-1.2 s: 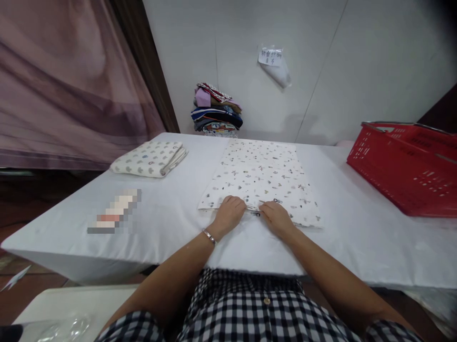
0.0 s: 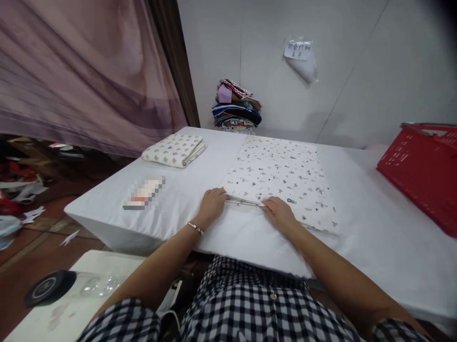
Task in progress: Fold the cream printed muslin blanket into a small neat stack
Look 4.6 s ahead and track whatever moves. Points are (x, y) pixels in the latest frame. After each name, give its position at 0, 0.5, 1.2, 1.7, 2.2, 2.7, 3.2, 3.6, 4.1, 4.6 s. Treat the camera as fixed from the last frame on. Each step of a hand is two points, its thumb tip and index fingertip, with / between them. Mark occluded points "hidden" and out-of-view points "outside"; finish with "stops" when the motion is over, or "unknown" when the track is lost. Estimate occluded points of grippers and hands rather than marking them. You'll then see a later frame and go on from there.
left hand: (222, 199)/(228, 199) (259, 208)/(261, 210) (257, 208)/(259, 210) (244, 206)/(246, 203) (227, 200)/(232, 202) (232, 203)/(236, 200) (232, 200)/(233, 203) (238, 203)/(240, 204) (243, 203)/(242, 207) (239, 200)/(242, 203)

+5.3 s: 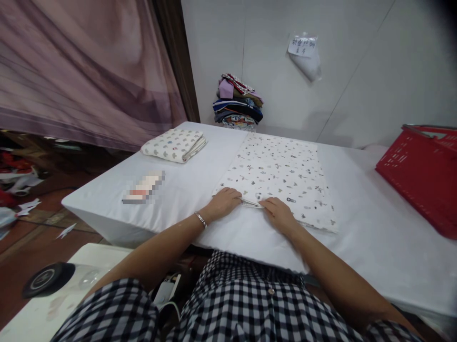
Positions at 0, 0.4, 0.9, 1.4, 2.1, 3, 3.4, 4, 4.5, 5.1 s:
left hand: (241, 201)/(241, 203) (238, 202)/(239, 203) (239, 202)/(238, 205) (239, 206)/(240, 206) (236, 203)/(239, 204) (236, 203)/(241, 203) (223, 202)/(229, 198) (214, 196)/(214, 192) (208, 196)/(209, 196) (231, 209)/(233, 193)
right hand: (266, 208)/(258, 204) (266, 208)/(258, 204) (266, 207)/(259, 203) (267, 207)/(259, 203) (265, 208)/(258, 205) (255, 205)/(249, 202) (246, 204)/(244, 202) (247, 204)/(243, 204) (245, 208)/(241, 208) (241, 206)/(240, 206)

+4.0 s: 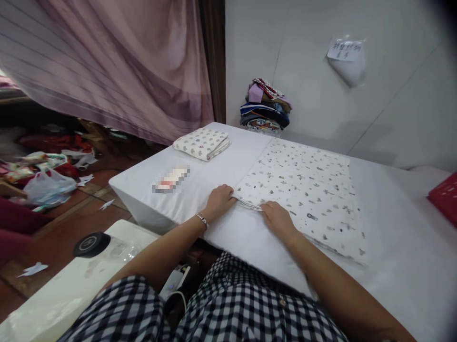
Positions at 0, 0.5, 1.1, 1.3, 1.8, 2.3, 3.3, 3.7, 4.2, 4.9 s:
cream printed muslin blanket: (304, 186) (304, 184) (303, 183) (301, 181) (296, 183) stops
left hand: (232, 197)/(232, 193) (226, 196)/(227, 196) (247, 213)/(251, 197) (248, 213)/(251, 196) (254, 221)/(260, 203) stops
right hand: (264, 211)/(260, 210) (261, 214)/(257, 214) (257, 212)/(256, 211) (258, 211)/(257, 210) (282, 224)/(281, 219) (367, 253)/(368, 261) (358, 238)/(376, 253) (351, 248)/(368, 264) (350, 249)/(366, 261) (359, 238)/(368, 241)

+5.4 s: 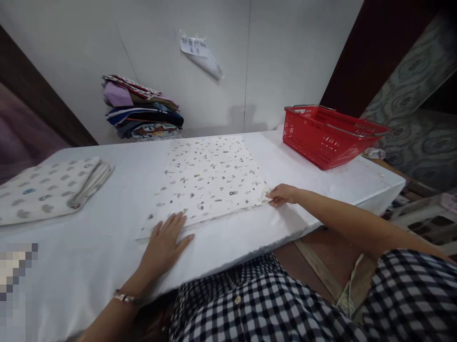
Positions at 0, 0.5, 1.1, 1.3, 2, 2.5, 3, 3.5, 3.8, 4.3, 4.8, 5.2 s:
left hand: (189, 236)/(187, 217) (190, 236)/(187, 217) (190, 236)/(187, 217) (190, 236)/(187, 217) (190, 236)/(188, 218) (190, 238)/(190, 219) (207, 229)/(205, 214) (249, 210)/(249, 206) (246, 206)/(245, 207) (246, 205)/(245, 206) (253, 203)/(250, 205) (250, 205)/(250, 208)
right hand: (264, 197)/(269, 198) (260, 200)/(269, 201) (260, 199)/(268, 197) (260, 200)/(267, 197) (261, 199)/(267, 197) (273, 199)/(278, 195) (276, 197)/(277, 197) (273, 203)/(269, 201) (274, 201)/(269, 199) stops

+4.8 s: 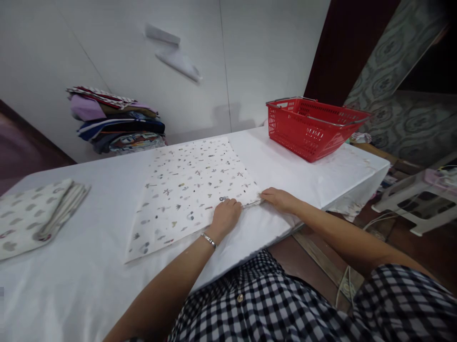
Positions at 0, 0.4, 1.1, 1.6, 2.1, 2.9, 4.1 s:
left hand: (241, 208)/(238, 210) (239, 210)/(239, 213) (238, 211)/(238, 213) (241, 214)/(240, 211) (228, 215)/(234, 212) (144, 254)/(164, 234) (186, 245)/(192, 220)
right hand: (266, 200)/(258, 199) (265, 200)/(259, 200) (266, 202)/(260, 201) (262, 201)/(262, 202) (269, 200)/(270, 204) (271, 204)/(263, 205) (266, 197)/(260, 201)

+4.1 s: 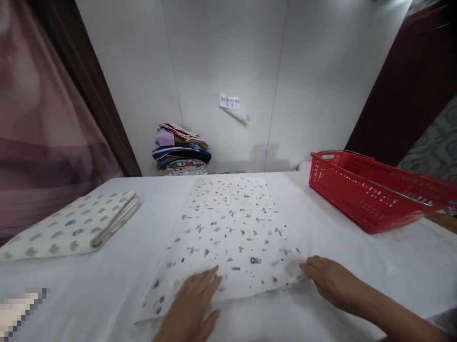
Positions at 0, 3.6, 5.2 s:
cream printed muslin blanket: (230, 233) (232, 143) (237, 222)
left hand: (208, 309)/(223, 277) (146, 129)/(145, 126) (148, 288)/(159, 269)
right hand: (314, 273)/(305, 275) (310, 125)/(310, 123) (299, 259)/(297, 255)

